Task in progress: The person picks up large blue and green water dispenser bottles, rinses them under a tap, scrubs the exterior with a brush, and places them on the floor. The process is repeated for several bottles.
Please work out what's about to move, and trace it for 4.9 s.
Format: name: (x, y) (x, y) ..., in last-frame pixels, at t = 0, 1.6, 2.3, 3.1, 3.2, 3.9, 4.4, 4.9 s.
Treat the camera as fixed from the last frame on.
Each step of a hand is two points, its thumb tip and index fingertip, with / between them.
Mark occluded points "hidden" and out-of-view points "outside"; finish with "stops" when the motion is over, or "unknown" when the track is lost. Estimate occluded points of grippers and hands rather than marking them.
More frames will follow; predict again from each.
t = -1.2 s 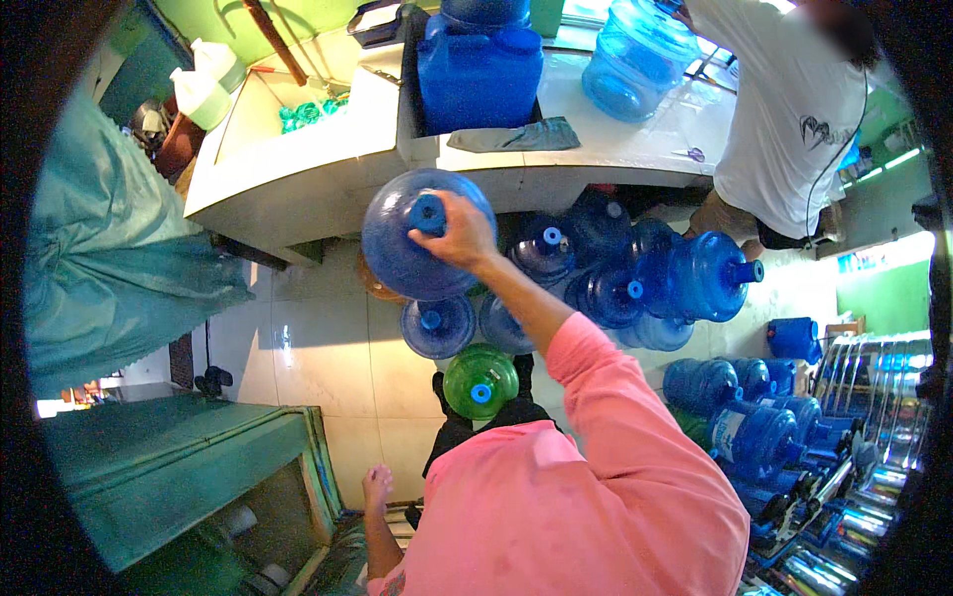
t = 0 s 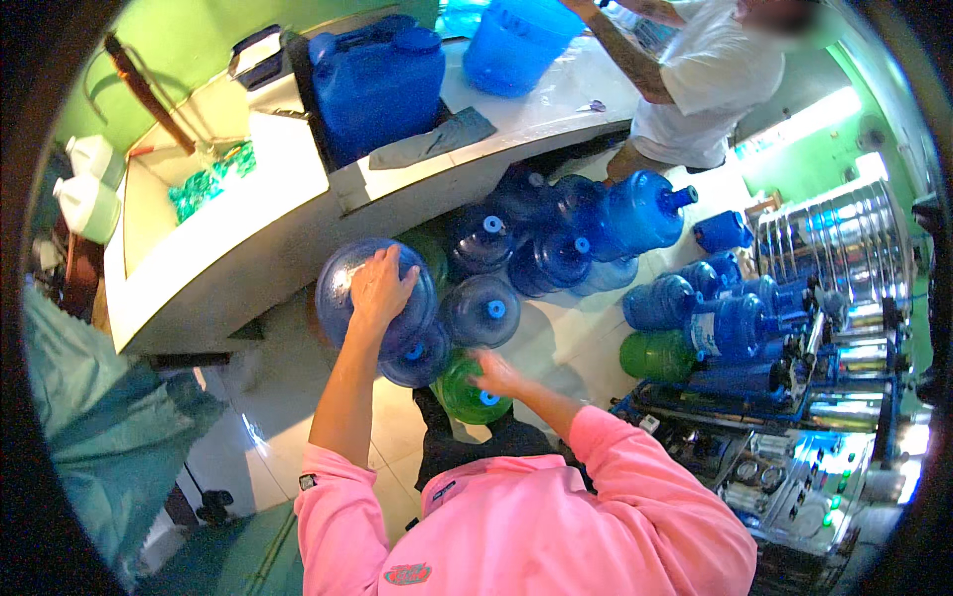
green water bottle: (475, 389) (484, 434) (541, 552) (105, 157) (111, 162) (191, 182) (178, 175) (168, 170)
yellow sponge: hidden hidden (251, 56) (251, 56) (251, 56) (251, 56) (258, 60) (155, 144)
blue bottle cap: (490, 396) (524, 466) hidden (91, 171) (100, 176) (167, 167) (178, 180) (168, 174)
left hand: (414, 273)/(393, 255) (417, 277)/(412, 260) (240, 314)/(242, 303) (105, 183)/(110, 163) (110, 176)/(116, 154) (182, 156)/(175, 155) (187, 188)/(179, 163) (192, 165)/(193, 145)
right hand: (469, 380)/(471, 357) (509, 459)/(538, 458) outside (63, 186)/(64, 157) (78, 193)/(80, 157) (172, 136)/(182, 124) (261, 82)/(272, 57) (166, 162)/(160, 148)

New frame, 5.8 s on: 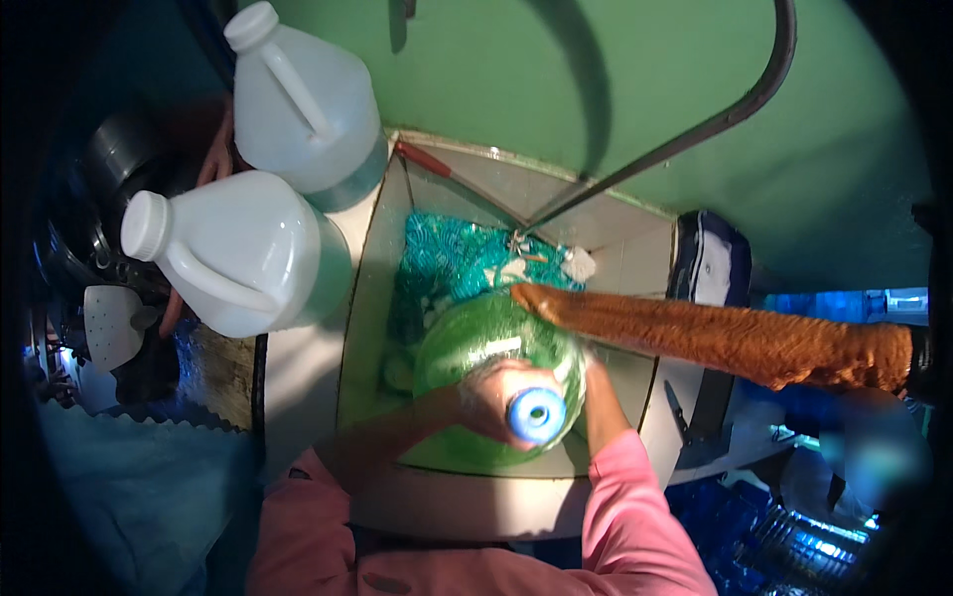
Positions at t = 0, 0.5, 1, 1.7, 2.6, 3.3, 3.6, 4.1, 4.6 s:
green water bottle: (496, 380) (491, 361) (492, 361) (455, 409) (534, 373) (532, 344) (523, 330) (526, 328) (538, 367)
yellow sponge: hidden hidden hidden (613, 384) (734, 252) (726, 276) stops
blue hose with brown cloth sleeve: (774, 349) (774, 349) (774, 349) (774, 349) (774, 349) (811, 354) (817, 419) (801, 310) (793, 329)
blue bottle cap: (536, 414) (531, 400) (519, 380) (111, 424) (492, 319) (560, 310) (573, 308) (558, 314) (575, 352)
left hand: (534, 443)/(548, 408) (550, 416)/(549, 372) (562, 374)/(517, 334) (164, 450)/(167, 357) (537, 336)/(518, 298) (533, 355)/(526, 309) (433, 303)/(450, 299) (460, 270)/(469, 268) (546, 362)/(532, 298)
right hand: (559, 339)/(542, 345) (542, 333)/(524, 333) (563, 352)/(544, 350) (622, 346)/(601, 340) (700, 265)/(747, 238) (521, 284)/(526, 289) (477, 355)/(481, 332) (603, 302)/(605, 292) (537, 322)/(549, 297)

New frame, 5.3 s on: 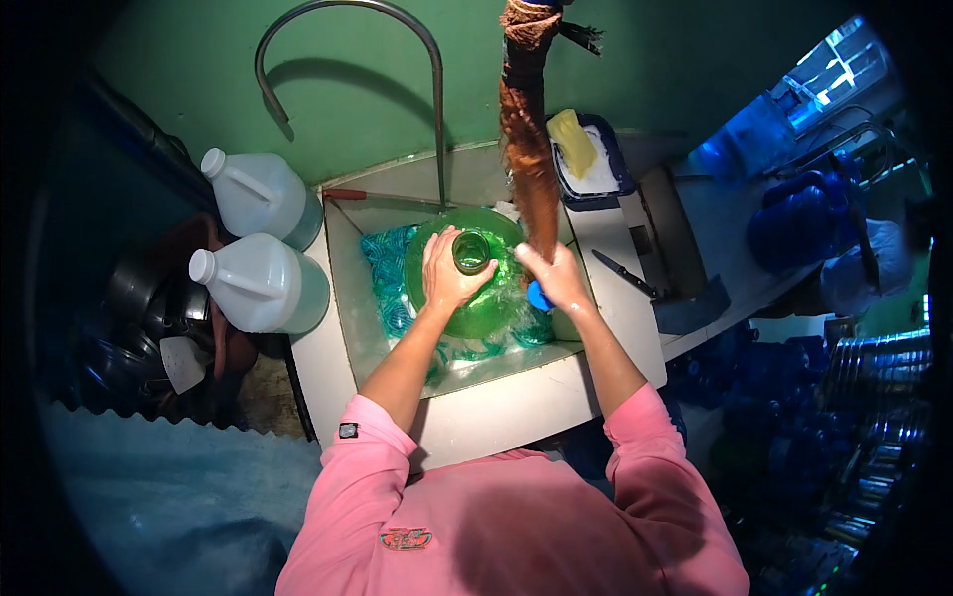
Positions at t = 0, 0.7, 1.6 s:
green water bottle: (469, 276) (488, 275) (471, 283)
blue hose with brown cloth sleeve: (526, 137) (460, 122) (503, 120)
left hand: (489, 261)/(465, 232) (473, 265)/(466, 236) (490, 224)/(474, 185)
right hand: (521, 249)/(527, 249) (442, 263)/(464, 228) (443, 236)/(440, 213)

